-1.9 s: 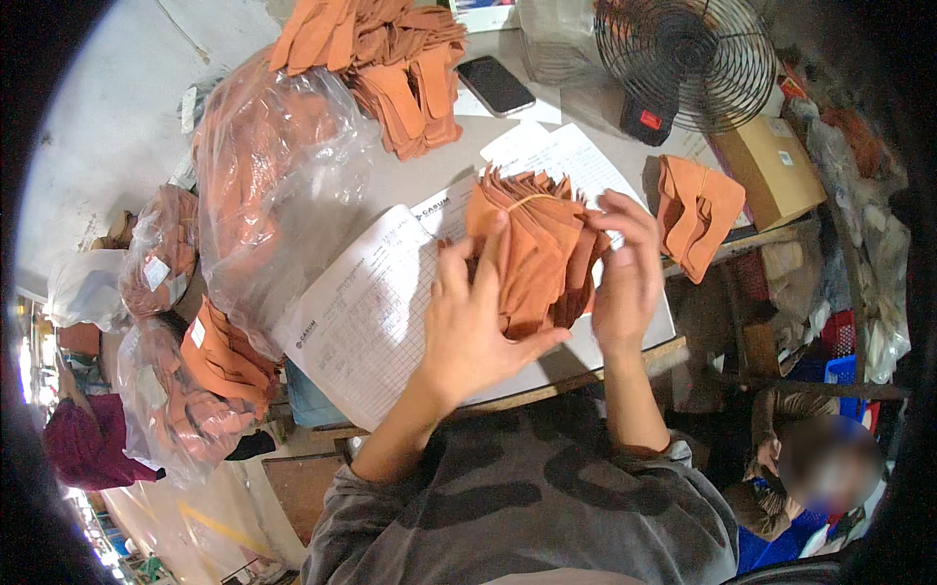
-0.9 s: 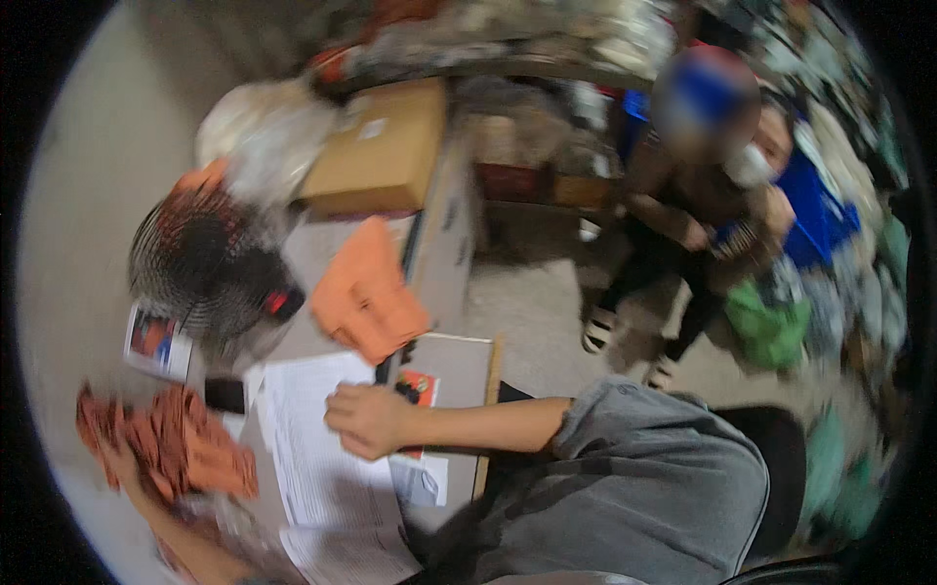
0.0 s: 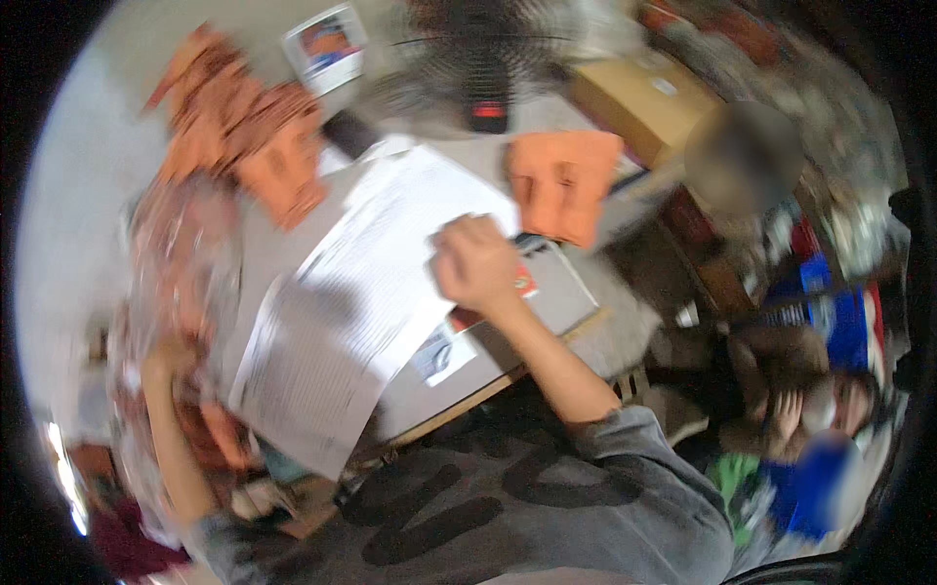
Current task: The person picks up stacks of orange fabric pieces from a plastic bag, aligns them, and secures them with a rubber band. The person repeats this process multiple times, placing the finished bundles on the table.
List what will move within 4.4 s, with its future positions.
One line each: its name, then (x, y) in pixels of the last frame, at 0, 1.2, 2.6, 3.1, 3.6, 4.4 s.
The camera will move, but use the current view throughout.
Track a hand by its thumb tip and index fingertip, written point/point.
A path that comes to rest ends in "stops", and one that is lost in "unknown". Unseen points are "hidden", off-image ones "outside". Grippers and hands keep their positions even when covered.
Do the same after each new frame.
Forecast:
large clear plastic bag: (187, 271) (189, 284) (207, 286) stops
left hand: (191, 343)/(188, 343) (232, 295)/(231, 278) (334, 296)/(323, 271) (333, 304)/(328, 275) (330, 311)/(328, 286) (327, 318)/(331, 291)
right hand: (443, 255)/(448, 248) (438, 248)/(446, 245) (447, 272)/(457, 209) (426, 294)/(423, 263) (439, 281)/(434, 267) (427, 328)/(435, 272)

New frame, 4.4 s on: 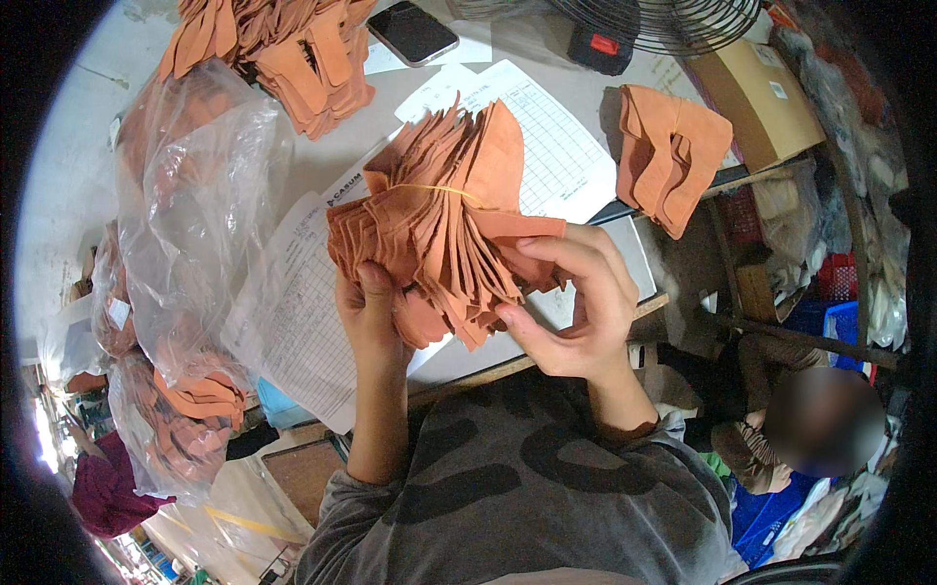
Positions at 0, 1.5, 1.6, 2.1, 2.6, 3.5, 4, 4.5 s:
left hand: (357, 263)/(362, 222) (353, 253)/(371, 219) (354, 252)/(371, 218) (356, 252)/(370, 216) (421, 262)/(362, 212) (411, 255)/(367, 207) (420, 263)/(369, 207) (411, 256)/(369, 203)
right hand: (499, 306)/(528, 240) (493, 276)/(516, 235) (485, 279)/(515, 235) (459, 285)/(502, 239) (452, 277)/(486, 239) (442, 286)/(503, 222) (437, 271)/(505, 214) (486, 245)/(510, 212)

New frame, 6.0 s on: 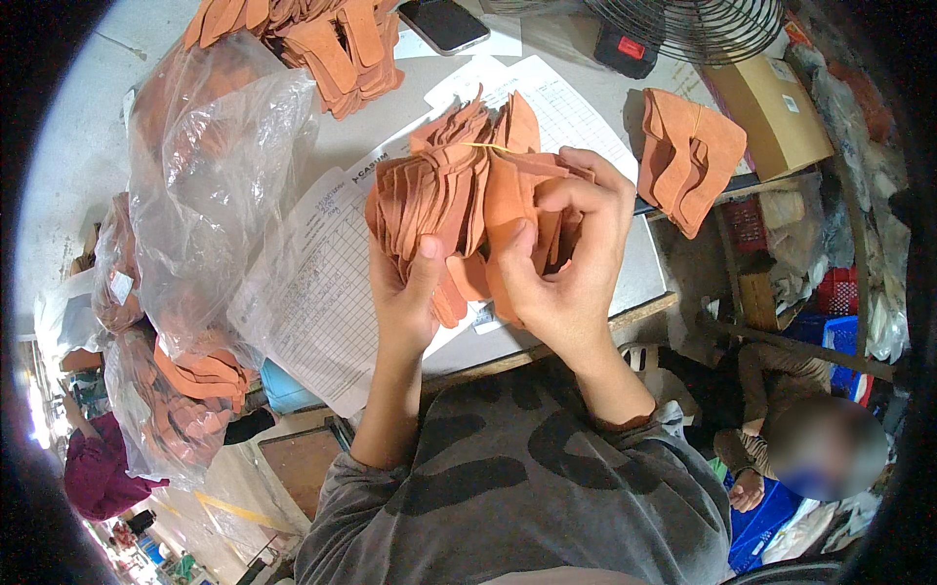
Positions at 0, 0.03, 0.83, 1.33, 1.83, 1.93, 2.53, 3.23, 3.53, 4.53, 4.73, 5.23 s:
left hand: (432, 237)/(397, 185) (431, 237)/(396, 185) (431, 240)/(406, 184) (432, 241)/(406, 186) (431, 238)/(415, 187) (432, 238)/(418, 188) (425, 233)/(414, 185) (429, 237)/(414, 187) (418, 234)/(413, 186) (418, 230)/(418, 185) stops
right hand: (523, 227)/(535, 200) (525, 227)/(534, 201) (512, 210)/(536, 194) (498, 214)/(534, 192) (498, 218)/(526, 186) (495, 220)/(530, 185) (490, 217)/(533, 188) (502, 213)/(535, 194) (518, 215)/(522, 199) (523, 196)/(540, 187) (507, 205)/(536, 187) (513, 203)/(540, 195)

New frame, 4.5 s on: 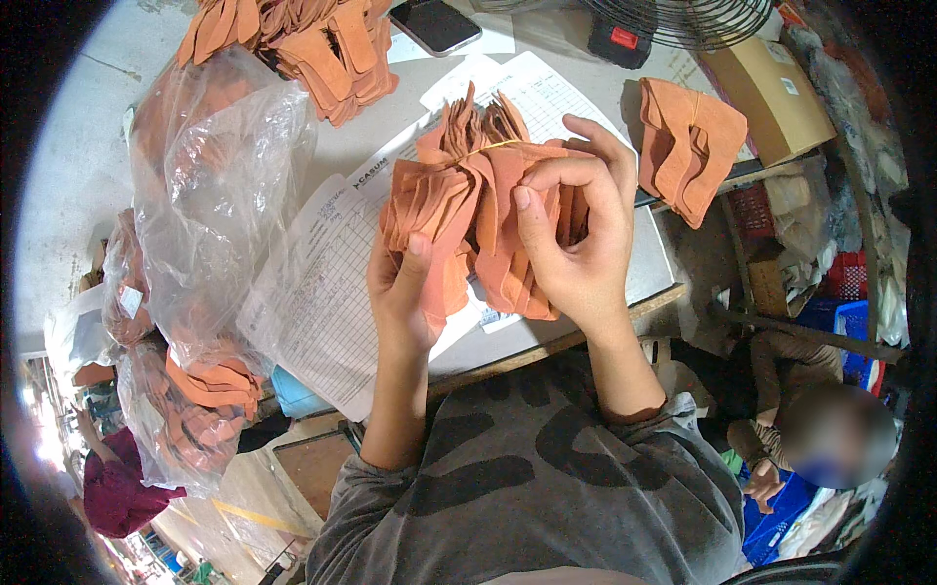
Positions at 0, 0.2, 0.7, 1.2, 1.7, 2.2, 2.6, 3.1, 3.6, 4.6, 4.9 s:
left hand: (418, 233)/(417, 188) (418, 236)/(415, 186) (424, 239)/(420, 190) (431, 244)/(422, 189) (418, 247)/(424, 189) (416, 247)/(425, 191) (416, 249)/(425, 190) (407, 251)/(425, 190) (422, 261)/(421, 190) (463, 273)/(430, 205) (462, 272)/(433, 204)
right hand: (521, 194)/(538, 184) (505, 204)/(533, 185) (511, 202)/(537, 192) (504, 208)/(503, 180) (478, 222)/(513, 179) (516, 209)/(521, 181) (499, 217)/(516, 183) (527, 219)/(517, 203) (491, 225)/(516, 193) (463, 248)/(517, 197) (494, 237)/(520, 195)

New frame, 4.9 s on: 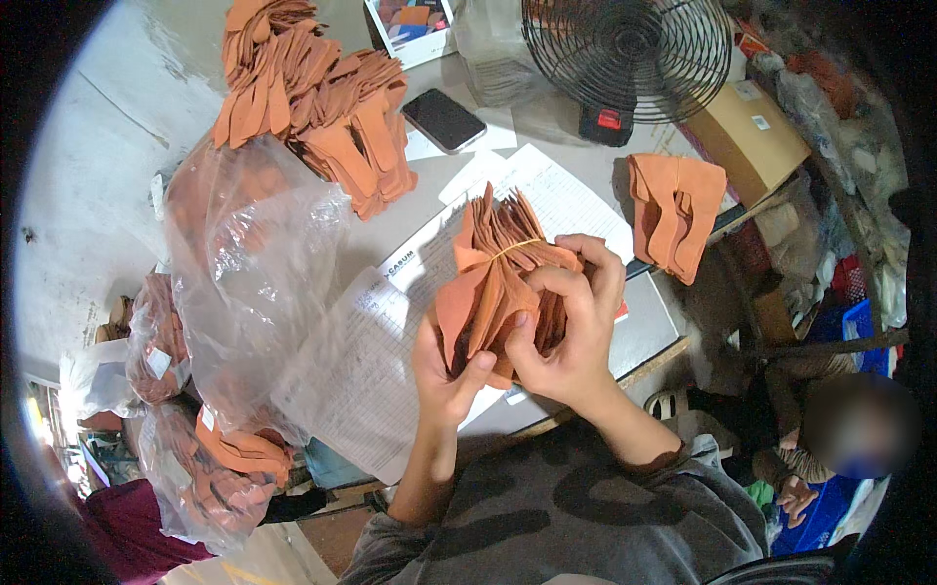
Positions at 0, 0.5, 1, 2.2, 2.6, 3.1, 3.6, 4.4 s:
banded bundle of orange fabric pieces: (501, 285) (498, 271) (384, 269) (191, 160) stops
banded bundle of orange fabric pieces: hidden hidden hidden hidden hidden (251, 226) (240, 214) (231, 212)
large clear plastic bag: (253, 278) (253, 278) (253, 278) (253, 278) (253, 278) (263, 254) (253, 228) (256, 228)
left hand: (488, 350)/(457, 292) (525, 343)/(462, 269) (281, 317)/(295, 259) (147, 146)/(155, 116) unknown
right hand: (514, 318)/(533, 281) (506, 334)/(509, 298) (556, 216)/(549, 216) (565, 208)/(556, 221) (571, 197)/(565, 211) (571, 190)/(562, 204) (573, 201)/(564, 211) (570, 203)/(560, 214)

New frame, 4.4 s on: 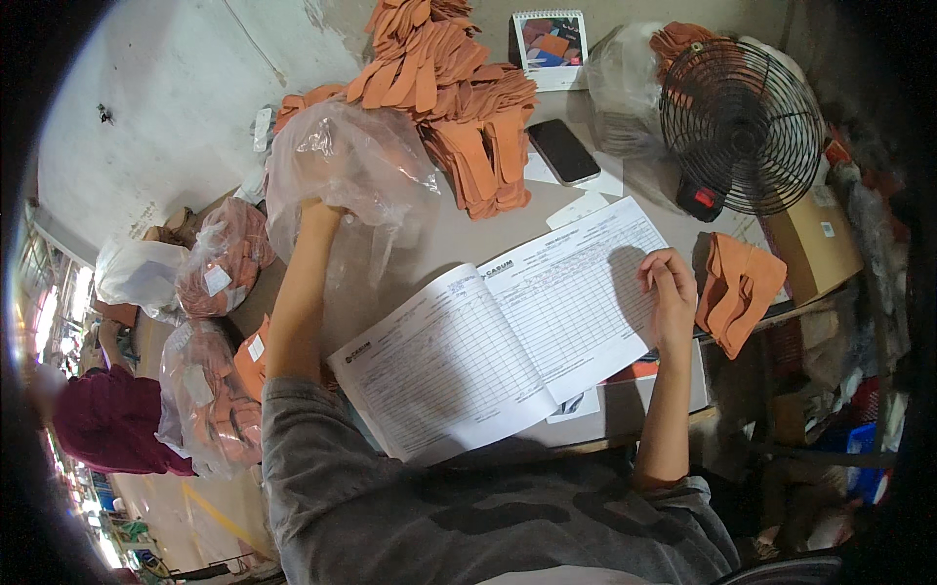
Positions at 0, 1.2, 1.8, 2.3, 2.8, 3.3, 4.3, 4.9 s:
banded bundle of orange fabric pieces: (334, 168) (340, 199) (244, 314) (143, 282) (436, 222) (425, 226) (420, 230) (587, 268)
large clear plastic bag: (351, 190) (352, 212) (358, 208) (361, 237) stops
left hand: (338, 164)/(331, 136) (354, 255)/(341, 207) (218, 363)/(143, 340) (179, 300)/(155, 266) (401, 215)/(417, 208) (377, 221)/(412, 218) (375, 214)/(362, 194) (518, 224)/(547, 215)
right hand: (654, 260)/(644, 267) (646, 259)/(635, 267) (649, 261)/(638, 268) (645, 261)/(634, 269) (645, 262)/(634, 271) (634, 266)/(624, 267) (621, 399)/(604, 391) (613, 320)/(628, 280)

